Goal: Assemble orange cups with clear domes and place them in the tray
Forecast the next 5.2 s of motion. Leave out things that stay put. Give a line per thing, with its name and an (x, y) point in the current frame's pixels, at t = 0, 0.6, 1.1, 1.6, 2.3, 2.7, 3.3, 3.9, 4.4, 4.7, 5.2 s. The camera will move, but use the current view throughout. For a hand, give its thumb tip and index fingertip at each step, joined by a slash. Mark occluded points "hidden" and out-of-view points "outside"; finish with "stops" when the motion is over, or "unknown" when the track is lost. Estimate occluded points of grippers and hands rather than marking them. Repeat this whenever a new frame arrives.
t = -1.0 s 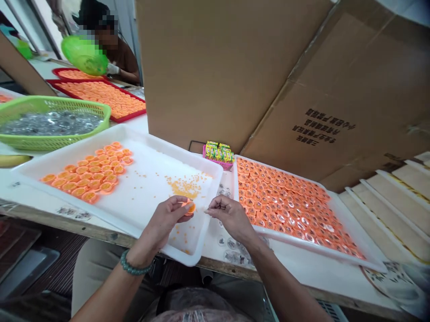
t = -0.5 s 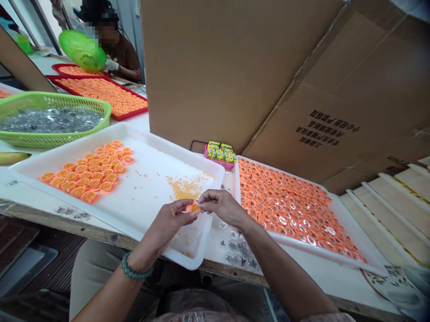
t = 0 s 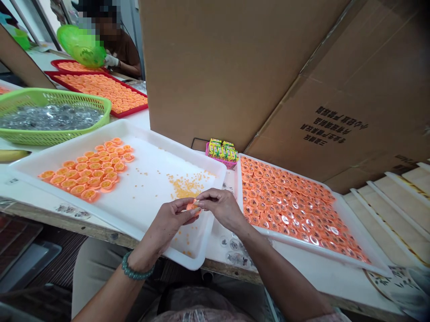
orange cup: (191, 207) (193, 207) (195, 208) (189, 209) (205, 214) (258, 177) (250, 177) hidden hidden hidden hidden
clear plastic dome: (194, 204) (193, 206) (195, 207) (189, 207) (206, 213) (258, 176) (250, 176) hidden hidden hidden hidden
orange cup: (128, 157) (128, 157) (128, 157) (128, 157) (128, 157) (128, 157) (128, 157) (128, 157) (127, 158) (149, 164) (189, 205)
left hand: (201, 209)/(200, 201) (201, 213)/(200, 201) (197, 207)/(194, 202) (196, 208)/(191, 204) (212, 221)/(198, 196) (203, 214)/(197, 202) (201, 215)/(195, 205) (200, 212)/(199, 222) (187, 203)/(186, 213) (178, 199)/(183, 205) (185, 198)/(193, 198)
right hand: (197, 203)/(195, 201) (200, 204)/(197, 206) (196, 216)/(194, 200) (193, 217)/(189, 200) (206, 212)/(207, 209) (261, 171)/(260, 177) (249, 177)/(249, 174) (187, 158)/(184, 159) (131, 161)/(125, 160) (149, 168)/(146, 165) (190, 211)/(187, 184)

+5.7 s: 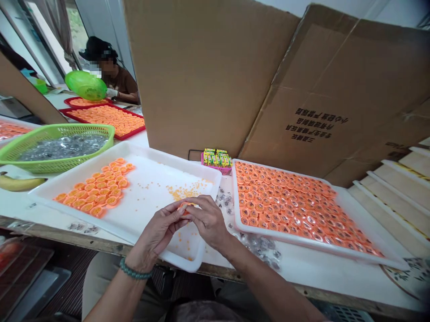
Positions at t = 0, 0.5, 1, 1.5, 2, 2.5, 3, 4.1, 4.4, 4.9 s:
clear plastic dome: hidden hidden hidden hidden hidden (224, 225) (203, 220) (195, 210) (195, 217) (185, 207)
right hand: (190, 214)/(182, 209) (191, 215)/(188, 215) (191, 216)/(183, 214) (199, 211)/(199, 213) (227, 237)/(223, 235) (224, 225)/(228, 228) (204, 218)/(204, 211) (197, 213)/(195, 207) (196, 214)/(198, 210) (186, 205)/(186, 201)

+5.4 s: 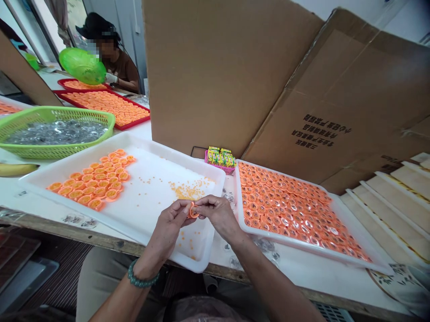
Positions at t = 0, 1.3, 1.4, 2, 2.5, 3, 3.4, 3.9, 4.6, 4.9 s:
orange cup: (193, 211) (260, 182) hidden hidden hidden hidden hidden hidden hidden hidden
clear plastic dome: (193, 210) (260, 181) hidden hidden hidden hidden hidden hidden hidden hidden
orange cup: (123, 175) (123, 175) (123, 175) (123, 175) (135, 181) (185, 198) (189, 208) stops
right hand: (194, 207)/(195, 206) (262, 179)/(261, 185) (262, 177)/(260, 178) (126, 176)/(117, 171) (133, 186)/(131, 179) (185, 202)/(176, 196) (192, 210)/(183, 201) (226, 215)/(218, 211) (222, 222)/(217, 219) (230, 230)/(220, 217)

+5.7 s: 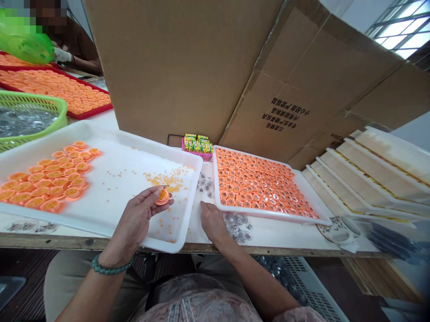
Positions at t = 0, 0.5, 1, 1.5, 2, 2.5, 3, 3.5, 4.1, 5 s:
clear plastic dome: hidden (195, 208) (180, 200) (174, 200) (178, 191) (167, 194) (164, 193) (162, 194) (164, 193) (163, 198)
left hand: (162, 190)/(166, 188) (163, 189)/(167, 189) (162, 190)/(168, 188) (161, 189)/(168, 188) (161, 189)/(168, 188) (165, 191)/(173, 186) (168, 194)/(172, 183) (167, 195)/(171, 184) (168, 196)/(171, 184) (170, 201)/(167, 195)
right hand: (205, 212)/(199, 206) (198, 206)/(195, 197) (181, 201)/(180, 192) (177, 201)/(179, 196) (182, 193)/(181, 194) (168, 193)/(170, 191) (172, 197)/(167, 188) (170, 202)/(166, 184) (171, 202)/(169, 185) (168, 208)/(171, 190)

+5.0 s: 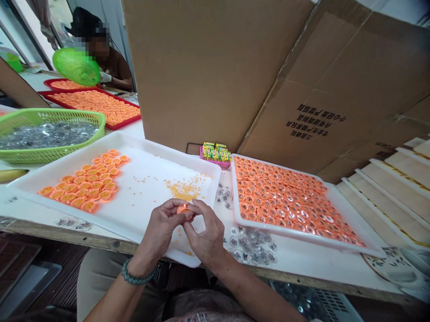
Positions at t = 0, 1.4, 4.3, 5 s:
orange cup: (183, 211) (188, 211) (263, 177) hidden
clear plastic dome: (184, 209) (188, 210) (264, 176) hidden
left hand: (191, 212)/(188, 206) (187, 203)/(193, 204) unknown
right hand: (188, 219)/(193, 202) (189, 216)/(189, 204) (264, 174)/(267, 180) (185, 199)/(184, 197)

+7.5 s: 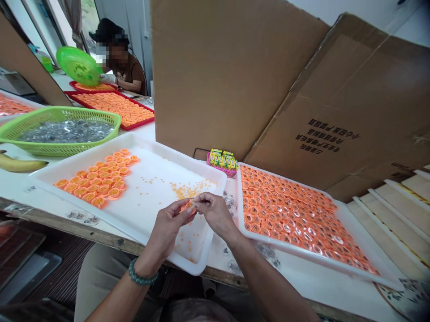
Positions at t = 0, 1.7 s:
orange cup: (189, 207) (271, 187)
clear plastic dome: (193, 204) (272, 185)
right hand: (194, 204)/(193, 204) (275, 182)/(268, 187)

